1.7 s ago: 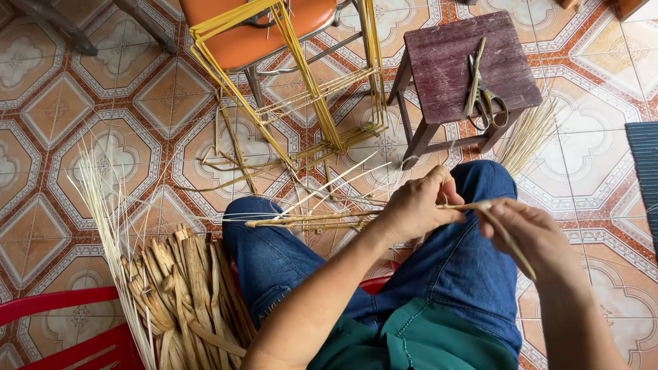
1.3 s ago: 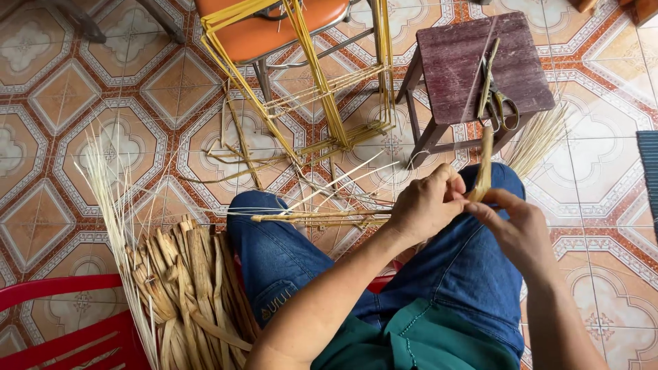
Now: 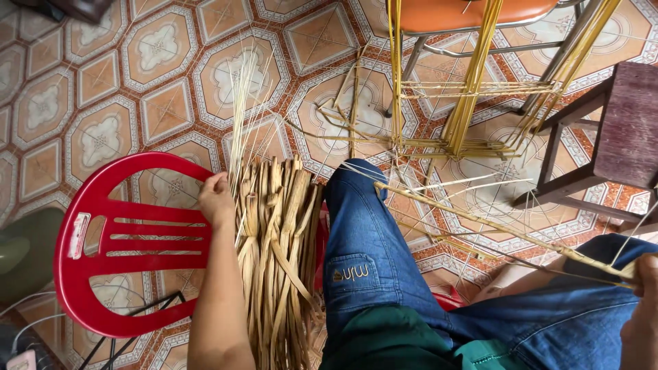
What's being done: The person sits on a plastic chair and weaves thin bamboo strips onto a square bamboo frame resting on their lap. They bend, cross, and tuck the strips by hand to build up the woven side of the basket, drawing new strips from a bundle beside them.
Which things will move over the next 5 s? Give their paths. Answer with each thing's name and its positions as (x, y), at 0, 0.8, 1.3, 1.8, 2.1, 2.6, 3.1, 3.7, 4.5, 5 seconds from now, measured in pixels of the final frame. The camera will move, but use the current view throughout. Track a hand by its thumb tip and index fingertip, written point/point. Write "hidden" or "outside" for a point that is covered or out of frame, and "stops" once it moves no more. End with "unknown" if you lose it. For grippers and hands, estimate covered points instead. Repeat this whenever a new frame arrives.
square bamboo frame: (499, 228) (499, 230) (498, 229) (499, 231) (499, 229) (497, 226) (499, 224) (499, 224) (495, 225) (477, 228)
thin pale bamboo strip: hidden (216, 182) (193, 186) (228, 188) (230, 191) (212, 162) (179, 138) (187, 115) (115, 41) (256, 116)
tan dried fiber strip: (631, 271) (629, 275) (629, 273) (629, 275) (630, 273) (627, 269) (627, 266) (625, 264) (619, 269) outside
left hand: (224, 178)/(226, 173) (213, 170)/(212, 168) (177, 139)/(178, 136) (233, 185)/(228, 185) (230, 190)/(227, 192) (209, 162)/(211, 160) (176, 129)/(181, 129) (186, 107)/(186, 107) outside (336, 18)/(338, 23)
right hand: (644, 263)/(636, 280) (645, 267)/(633, 287) (646, 269)/(632, 283) (648, 261)/(636, 285) (644, 266)/(631, 284) (644, 266)/(628, 276) (645, 268)/(627, 276) (642, 262)/(626, 269) (638, 272)/(623, 280) (637, 262)/(636, 270)

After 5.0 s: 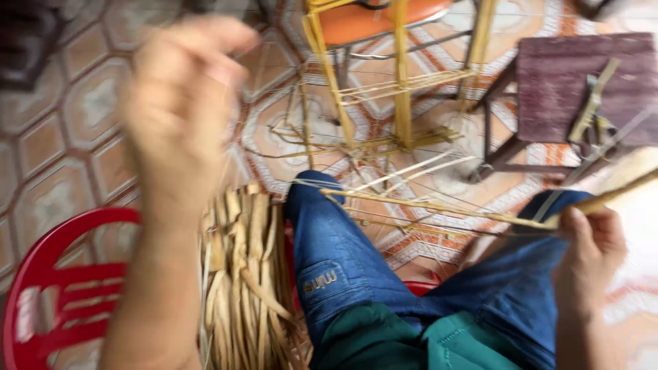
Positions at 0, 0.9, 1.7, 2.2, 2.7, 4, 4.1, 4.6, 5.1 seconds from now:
square bamboo frame: (437, 213) (419, 211) (421, 213) (419, 216) (421, 214) (411, 219) (414, 217) (419, 214) (413, 214)
thin pale bamboo strip: (195, 155) (397, 209) (373, 208) (375, 187) (397, 208) hidden hidden hidden hidden
tan dried fiber strip: (612, 195) (622, 236) (558, 231) (533, 243) (590, 241) (540, 253) (541, 249) (586, 239) (538, 255)
left hand: (222, 61)/(226, 65) (545, 219)/(554, 219) (532, 229)/(536, 226) (536, 238)/(529, 232) (562, 226)/(546, 223) (581, 238)/(573, 236) (579, 221)/(570, 224) (572, 231)/(562, 215) (561, 223)/(542, 224)
right hand: (575, 213)/(576, 221) (579, 227)/(594, 224) (569, 220)/(579, 203) (533, 255)/(528, 247) (609, 235)/(572, 228) (549, 262)/(535, 273) (552, 261)/(537, 273) (608, 242)/(572, 237) (577, 254)/(557, 245)

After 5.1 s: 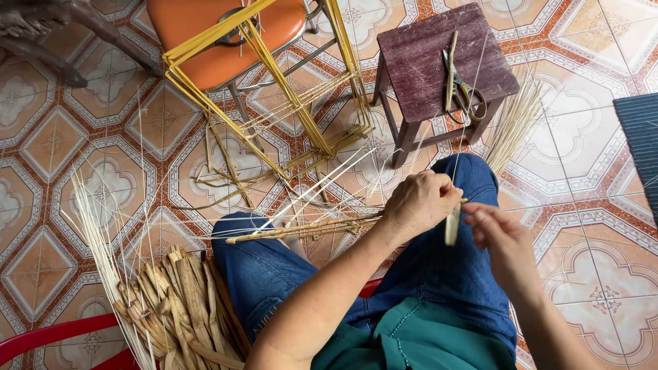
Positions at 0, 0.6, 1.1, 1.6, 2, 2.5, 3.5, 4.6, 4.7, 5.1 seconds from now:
square bamboo frame: (339, 224) (341, 225) (342, 223) (344, 227) (341, 231) (343, 225) (351, 215) (352, 211) (350, 209) (336, 212)
tan dried fiber strip: (452, 224) (486, 200) (465, 199) (456, 221) (472, 223) (480, 199) (490, 182) (491, 177) (479, 174) (463, 174)
left hand: (460, 190)/(448, 195) (467, 201)/(461, 192) (464, 201)/(464, 191) (469, 212)/(450, 210) (465, 204)/(452, 203) (473, 205)/(464, 195) (478, 181)/(461, 181) (479, 189)/(470, 192) (476, 190)/(466, 194) (460, 186)/(449, 192)
right hand: (483, 212)/(468, 208) (507, 195)/(492, 209) (494, 188)/(474, 199) (468, 221)/(456, 218) (486, 225)/(480, 239) (492, 193)/(483, 203) (485, 190)/(489, 193) (510, 162)/(499, 177) (506, 145)/(495, 159) (453, 104)/(450, 104)

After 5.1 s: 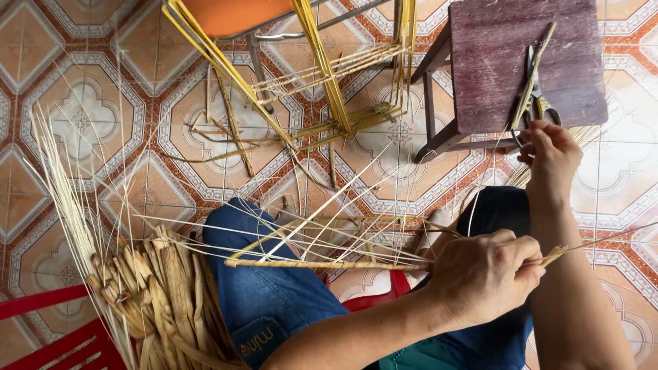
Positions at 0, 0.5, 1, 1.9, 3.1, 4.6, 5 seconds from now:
square bamboo frame: (370, 245) (372, 234) (370, 238) (367, 263) (368, 270) (380, 277) (373, 267)
short dried fiber strip: (533, 75) (544, 74) (543, 71) (565, 292) (559, 322) (550, 289) (572, 274)
tan dried fiber strip: (554, 254) (554, 243) (552, 251) (558, 291) (558, 299) hidden hidden
left hand: (545, 269)/(525, 268) (545, 260)/(523, 260) (540, 267)/(526, 259) (539, 284)/(528, 275) (537, 291)/(523, 278) (530, 290)/(541, 287) (533, 284)/(528, 272)
right hand: (536, 125)/(532, 122) (546, 100)/(546, 94) (533, 104)/(544, 97) (572, 312)/(554, 297) (583, 322)/(598, 300) (508, 228)/(497, 226) (560, 271)/(537, 266)

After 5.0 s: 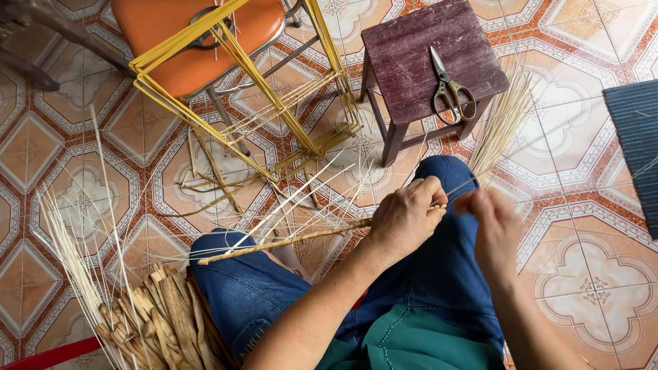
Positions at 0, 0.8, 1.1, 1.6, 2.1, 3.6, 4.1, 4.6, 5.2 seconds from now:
short dried fiber strip: (468, 190) (481, 235) (458, 185) (458, 192) (448, 248) (438, 197) (458, 217) (492, 238) (496, 232)
left hand: (444, 208)/(436, 199) (447, 212)/(438, 205) (435, 208)/(437, 200) (439, 206)/(433, 194) (438, 206)/(432, 195) (426, 199)/(428, 193) (433, 201)/(431, 192) (445, 212)/(445, 198) (435, 216)/(434, 187)
right hand: (471, 196)/(457, 200) (484, 235)/(473, 236) (461, 175)/(455, 178) (473, 172)/(461, 177) (453, 247)/(440, 247) (442, 192)/(437, 180) (459, 222)/(457, 226) (531, 256)/(513, 263) (488, 202)/(475, 183)

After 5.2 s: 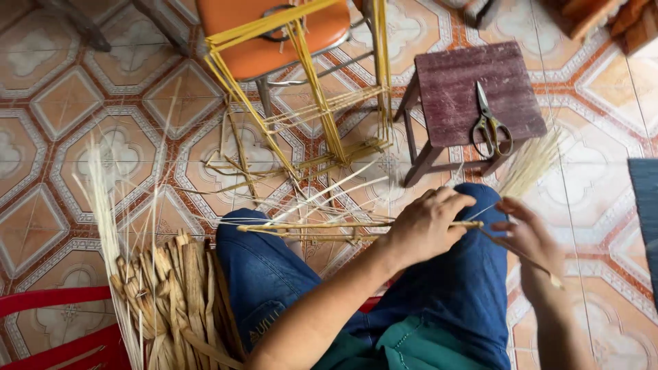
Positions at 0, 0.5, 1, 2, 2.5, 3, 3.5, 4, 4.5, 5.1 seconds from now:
square bamboo frame: (355, 228) (352, 235) (372, 246) (363, 187) (367, 192) (366, 192) (359, 188) (365, 186) stops
short dried fiber strip: (522, 257) (455, 293) (458, 305) (463, 331) (466, 341) (460, 348) (455, 340) (459, 340) (457, 348) (457, 347)
left hand: (466, 231)/(470, 203) (236, 232)/(231, 237) (169, 284)/(199, 284) (244, 291)/(235, 303) (389, 302)/(384, 295) (424, 281)/(423, 265) (447, 293)/(433, 289) (452, 286)/(434, 286) (450, 251)/(447, 250) (406, 277)/(407, 278)
right hand: (521, 226)/(508, 209) (476, 226)/(466, 212) (564, 312)/(572, 322) (484, 270)/(481, 251) (469, 279)/(463, 273) (441, 287)/(442, 283) (438, 235)/(436, 237) (457, 227)/(451, 230) (437, 293)/(437, 274) (430, 284)/(426, 288)

